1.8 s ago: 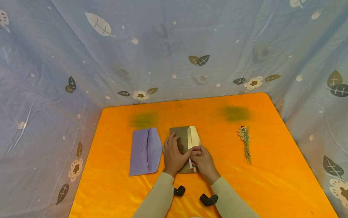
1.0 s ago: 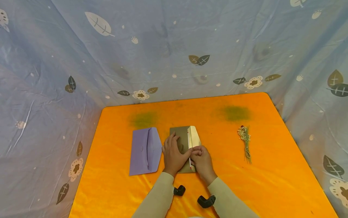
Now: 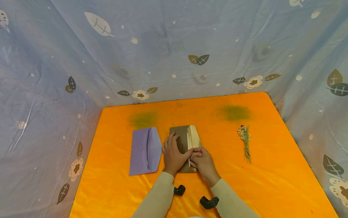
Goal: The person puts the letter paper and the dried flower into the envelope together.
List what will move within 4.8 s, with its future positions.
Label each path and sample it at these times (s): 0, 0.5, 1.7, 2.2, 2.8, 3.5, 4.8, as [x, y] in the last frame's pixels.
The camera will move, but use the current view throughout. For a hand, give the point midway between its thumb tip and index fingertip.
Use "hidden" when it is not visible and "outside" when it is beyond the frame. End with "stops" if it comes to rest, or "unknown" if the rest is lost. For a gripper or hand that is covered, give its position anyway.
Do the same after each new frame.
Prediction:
right hand: [192, 154] [193, 154] [200, 152] [205, 151] [213, 149] [227, 145] [251, 142]

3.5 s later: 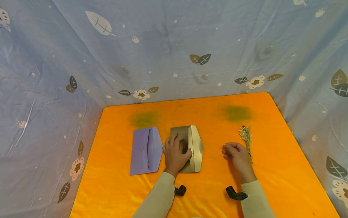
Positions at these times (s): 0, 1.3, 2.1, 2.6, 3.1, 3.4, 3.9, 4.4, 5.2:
dried flower sprig: [247, 141] [249, 141] [247, 141] [240, 142] [238, 141] [237, 140] [236, 141] [230, 141] [230, 141]
right hand: [228, 145] [252, 143] [251, 142] [246, 141] [245, 138] [244, 137] [242, 138] [236, 137] [235, 139]

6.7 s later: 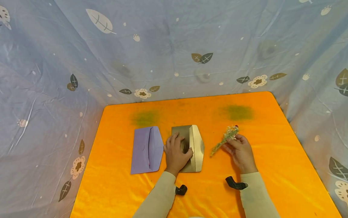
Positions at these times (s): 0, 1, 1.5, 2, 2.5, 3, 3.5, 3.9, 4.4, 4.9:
dried flower sprig: [225, 140] [213, 142] [211, 142] [208, 142] [206, 142] [207, 141] [207, 140] [210, 140] [214, 139] [210, 139]
right hand: [232, 138] [220, 140] [217, 141] [214, 142] [211, 142] [212, 140] [211, 140] [215, 140] [219, 139] [215, 139]

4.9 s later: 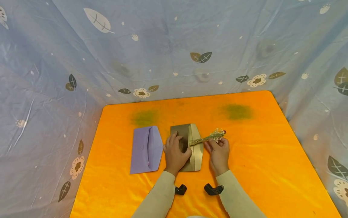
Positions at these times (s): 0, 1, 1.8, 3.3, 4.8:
dried flower sprig: [209, 139] [201, 140] [194, 143] [188, 139] hidden
right hand: [214, 138] [207, 141] [199, 142] [188, 139] [198, 137]

